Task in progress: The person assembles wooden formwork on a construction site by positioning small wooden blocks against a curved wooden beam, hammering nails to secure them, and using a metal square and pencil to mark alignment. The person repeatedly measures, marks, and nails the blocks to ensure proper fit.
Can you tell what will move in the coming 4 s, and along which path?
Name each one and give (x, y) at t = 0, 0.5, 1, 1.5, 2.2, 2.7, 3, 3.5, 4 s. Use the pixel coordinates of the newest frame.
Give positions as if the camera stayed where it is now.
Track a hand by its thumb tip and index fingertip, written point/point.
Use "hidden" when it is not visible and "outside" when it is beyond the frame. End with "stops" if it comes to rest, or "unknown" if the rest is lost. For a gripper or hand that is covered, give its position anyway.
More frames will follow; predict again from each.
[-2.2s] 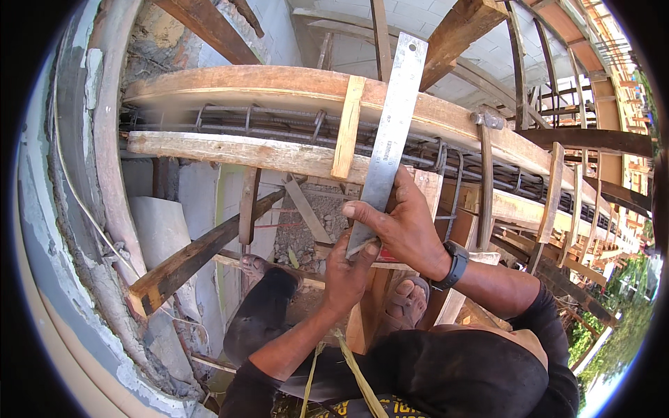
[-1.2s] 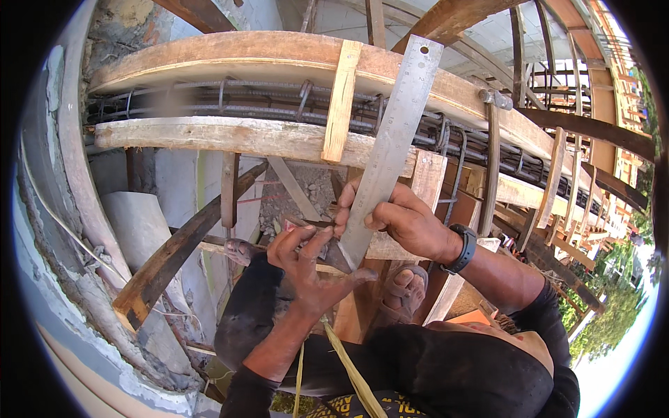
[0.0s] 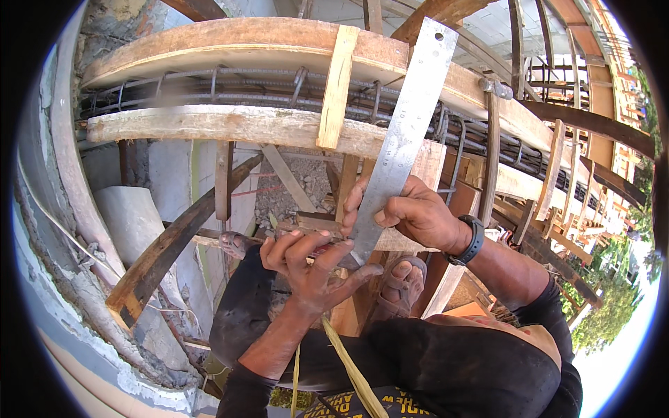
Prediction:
steel try square with red-labeled handle: (398, 153) (395, 149) (384, 153) (353, 148) (336, 143) (339, 147) (356, 148) (349, 162) (344, 166)
left hand: (378, 272)/(349, 248) (382, 275)/(351, 252) (315, 230)/(309, 216) (303, 220)/(312, 210) (306, 214)/(295, 205) (303, 215)/(294, 208) (324, 210)/(315, 205) (324, 221)/(317, 216) (324, 213)/(313, 210)
right hand: (386, 217)/(348, 206) (390, 227)/(344, 209) (373, 210)/(337, 194) (353, 163)/(350, 149) (345, 151)/(339, 141) (366, 144)/(361, 140) (369, 116)/(371, 121) (366, 103)/(368, 113) (366, 98)/(366, 111)

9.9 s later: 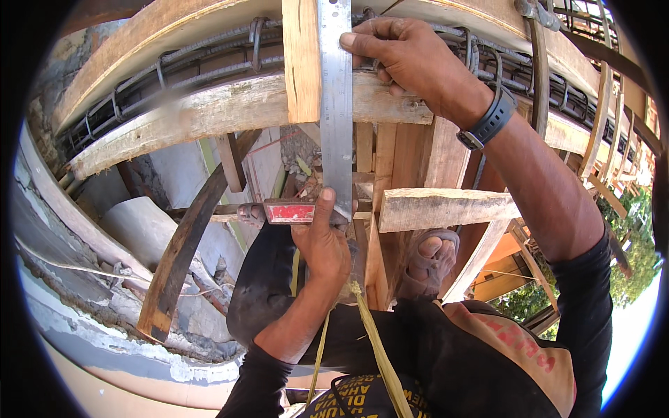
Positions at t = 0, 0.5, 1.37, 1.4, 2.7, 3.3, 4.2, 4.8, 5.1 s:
steel try square with red-labeled handle: (337, 123) (337, 119) (341, 117) (349, 120) (305, 115) (301, 122) (295, 125) (303, 121) (306, 122)
left hand: (328, 192)/(312, 179) (328, 202)/(312, 194) (330, 210)/(320, 205) (332, 211)/(322, 206) (293, 210)/(276, 209) (289, 220)/(270, 220) (284, 219)/(265, 224) (286, 206)/(273, 205) (288, 206)/(276, 206)
right hand: (346, 42)/(349, 51) (352, 50)/(354, 60) (360, 54)/(361, 67) (363, 55)/(363, 67) (341, 50)/(345, 57) (346, 47)/(349, 55) (343, 50)/(348, 56) (330, 46)/(338, 49) (299, 36)/(313, 46)

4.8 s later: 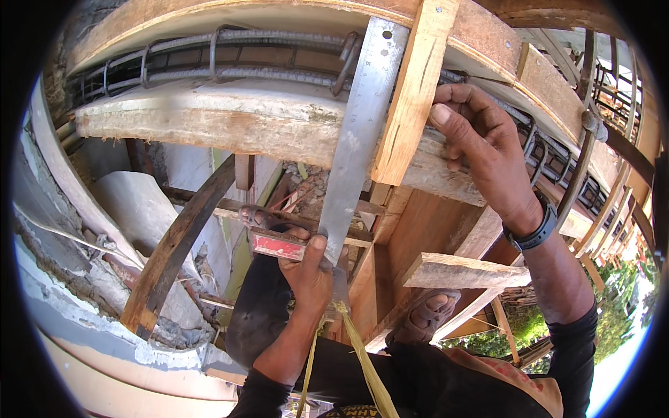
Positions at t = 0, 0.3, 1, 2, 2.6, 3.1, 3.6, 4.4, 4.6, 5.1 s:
steel try square with red-labeled handle: (353, 155) (354, 155) (352, 161) (351, 151) (380, 148) (368, 146) (361, 150) (355, 148) (359, 146) (351, 150)
left hand: (316, 239)/(299, 232) (316, 238)/(301, 232) (318, 239)/(304, 233) (316, 234)/(305, 228) (331, 234)/(321, 227) (325, 236)/(313, 225) (321, 236)/(307, 223) (323, 233)/(308, 222) (318, 231)/(305, 219) (319, 230)/(311, 217)
right hand: (436, 111)/(431, 106) (417, 89)/(407, 92) (417, 90)/(404, 99) (422, 206)/(437, 131) (425, 200)/(440, 131) (420, 199)/(434, 129) (418, 195)/(435, 128) (420, 263)/(432, 241) (566, 412)/(613, 358) unknown

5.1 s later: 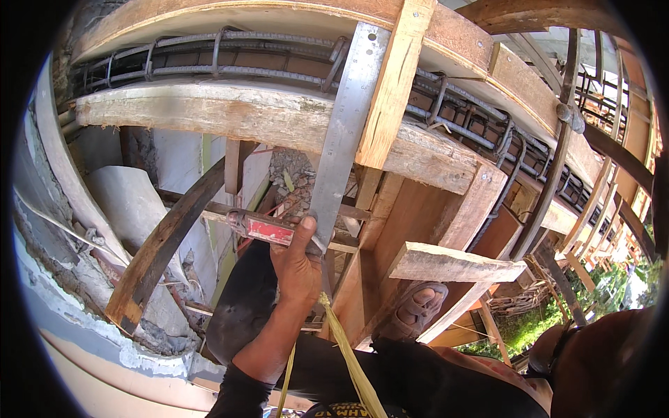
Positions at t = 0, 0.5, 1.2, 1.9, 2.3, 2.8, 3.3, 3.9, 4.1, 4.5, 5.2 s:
steel try square with red-labeled handle: (339, 146) (354, 148) (354, 149) (353, 150) (352, 150) (352, 149) (352, 148) (353, 146) (351, 147) (350, 146) (295, 148)
orange carpenter pencil: hidden (514, 103) (458, 61) (455, 68) (452, 69) (456, 63) (454, 67) (459, 66) (455, 65) (461, 61) (529, 128)
left hand: (306, 221)/(299, 210) (309, 225)/(296, 218) (311, 229)/(295, 224) (307, 225)/(294, 222) (306, 225)/(294, 222) (309, 226)/(296, 219) (309, 224)/(295, 220) (308, 227)/(295, 219) (308, 226)/(295, 219) (304, 224)/(293, 221) (249, 252)/(249, 245)

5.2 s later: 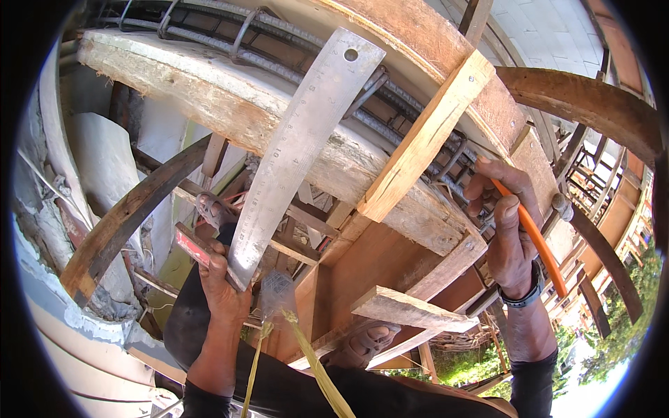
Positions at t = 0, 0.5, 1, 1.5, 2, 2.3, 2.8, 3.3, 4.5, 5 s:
steel try square with red-labeled handle: (287, 159) (310, 171) (448, 245) (535, 288) (500, 213) (511, 228) (508, 243) stops
orange carpenter pencil: (530, 227) (511, 236) (493, 294) (546, 303) (523, 223) (537, 242) hidden hidden hidden hidden
left hand: (217, 259)/(217, 248) (196, 243)/(211, 238) (340, 296)/(344, 273) (376, 309)/(378, 282) (373, 282)/(370, 256) (368, 282)/(366, 257) (372, 280)/(369, 255) (367, 274)/(359, 249) (338, 124)/(330, 125) (327, 128)/(333, 128)
right hand: (508, 197)/(477, 168) (480, 239)/(476, 251) (453, 308)/(458, 293) (523, 287)/(520, 300) (487, 233)/(496, 249) (508, 255)/(508, 259) unknown

